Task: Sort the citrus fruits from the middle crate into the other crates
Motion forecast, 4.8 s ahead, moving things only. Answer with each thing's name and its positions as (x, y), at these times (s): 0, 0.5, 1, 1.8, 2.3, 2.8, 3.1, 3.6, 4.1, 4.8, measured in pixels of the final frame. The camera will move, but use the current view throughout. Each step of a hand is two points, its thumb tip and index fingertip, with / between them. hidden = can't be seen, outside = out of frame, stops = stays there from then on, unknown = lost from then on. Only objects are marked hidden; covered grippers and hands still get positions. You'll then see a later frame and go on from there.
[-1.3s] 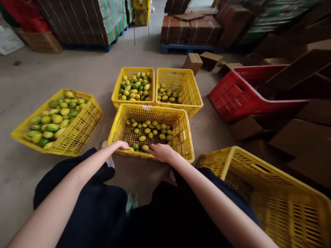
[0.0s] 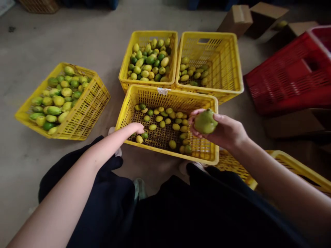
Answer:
dull green lemon: (205, 122) (266, 168) (279, 170) (201, 125) (199, 132) (194, 135) (196, 133) (206, 123) (200, 121) (181, 128)
bright yellow-green lemon: (172, 144) (172, 144) (170, 141) (159, 121) (162, 125) (157, 119) (163, 121) (171, 124) (169, 115) (153, 121)
right hand: (206, 115)/(194, 116) (263, 152)/(258, 152) (277, 150)/(261, 149) (191, 130)/(202, 114) (183, 140)/(202, 116) (205, 110)/(179, 130) (208, 112)/(186, 126) (192, 133)/(219, 113) (223, 121)/(209, 113) (184, 130)/(184, 117)

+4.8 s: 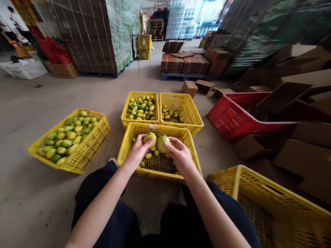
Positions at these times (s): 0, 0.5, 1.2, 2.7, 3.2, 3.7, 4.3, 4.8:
dull green lemon: (163, 144) (166, 140) (165, 141) (164, 147) (166, 142) (172, 149) (171, 145) (168, 146)
left hand: (155, 138)/(150, 136) (149, 133)/(148, 136) (151, 136)/(150, 136) (151, 136)/(154, 140) (159, 149)/(150, 134) (144, 131)/(155, 135) (145, 134)/(146, 133) (140, 134)/(142, 129)
right hand: (164, 143)/(165, 139) (172, 139)/(168, 135) (167, 141)/(166, 138) (165, 141)/(162, 144) (163, 148)/(166, 137) (175, 138)/(166, 138) (175, 137)/(170, 133) (174, 136)/(168, 132)

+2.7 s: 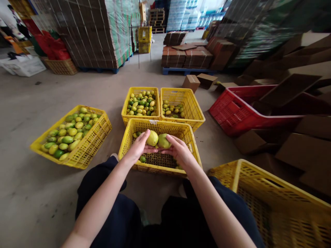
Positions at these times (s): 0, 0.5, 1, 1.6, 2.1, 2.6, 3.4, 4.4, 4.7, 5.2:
dull green lemon: (164, 141) (167, 136) (173, 144) (172, 140) (168, 141) (166, 139) hidden (146, 138) (145, 131) (147, 138)
bright yellow-green lemon: (152, 138) (152, 134) (147, 137) (148, 140) (144, 138) (144, 138) (148, 145) (162, 138) (172, 136) (172, 141)
left hand: (151, 130)/(154, 135) (160, 143)/(151, 129) (144, 126)/(155, 130) (145, 129)/(147, 128) (140, 129)/(143, 124) (140, 128)/(143, 123) (146, 131)/(154, 131) (136, 124)/(147, 132) (141, 126)/(147, 123) (142, 128)/(147, 122)
right hand: (165, 135)/(162, 139) (163, 142)/(167, 132) (175, 133)/(167, 133) (176, 132)/(171, 128) (174, 131)/(169, 127) (170, 129)/(166, 125) (141, 153)/(143, 136) (155, 147)/(162, 131) (177, 131)/(168, 129) (178, 131)/(174, 128)

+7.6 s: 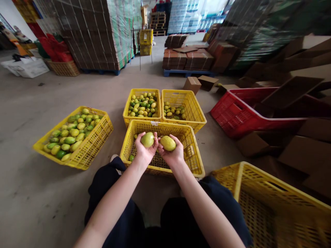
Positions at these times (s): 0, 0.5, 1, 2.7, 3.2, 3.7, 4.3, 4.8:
dull green lemon: (147, 140) (149, 138) (152, 132) (147, 138) (133, 133) (133, 137) (148, 157) hidden
left hand: (145, 133)/(151, 132) (146, 135)/(153, 132) (153, 129)/(147, 126) (144, 132)/(146, 126) (129, 128)/(130, 122) (129, 133)/(131, 126) (151, 152)/(150, 151) unknown
right hand: (169, 135)/(164, 136) (170, 138)/(163, 135) (168, 136)/(174, 133) (166, 137)/(164, 137) unknown

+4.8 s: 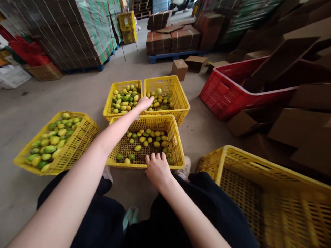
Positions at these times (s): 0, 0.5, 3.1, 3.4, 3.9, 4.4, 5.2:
blemished yellowish lemon: hidden hidden (183, 139) (157, 142) (137, 135) (132, 133) (128, 139)
spotted green lemon: hidden hidden hidden (134, 126) (119, 133) (113, 132) (117, 135)
right hand: (147, 168)/(147, 157) (147, 168)/(147, 163) (186, 129)/(175, 132) (161, 131)/(153, 137) (135, 136)/(141, 128) (129, 139)/(136, 128) (129, 135)/(130, 133)

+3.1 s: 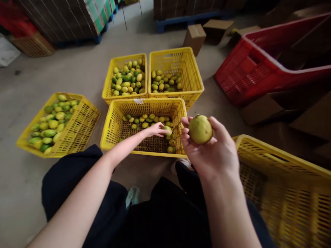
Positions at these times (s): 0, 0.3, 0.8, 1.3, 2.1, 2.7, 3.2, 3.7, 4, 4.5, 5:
blemished yellowish lemon: (200, 130) (166, 132) (141, 122) (134, 120) (128, 128) (133, 120) (133, 118) (134, 119) (134, 120) (136, 128) (140, 126)
spotted green lemon: hidden (137, 110) (118, 119) (110, 118) (115, 122) (119, 116) (119, 115) (123, 116) (123, 117) (117, 127) (111, 122)
right hand: (207, 117)/(190, 119) (172, 118)/(161, 125) (138, 124)/(145, 113) (130, 128)/(139, 114) (130, 123)/(132, 120) (136, 119)/(140, 112) (138, 118)/(143, 113) (131, 120)/(134, 115) (135, 120)/(138, 110) (138, 115)/(130, 118) (144, 114)/(135, 110)

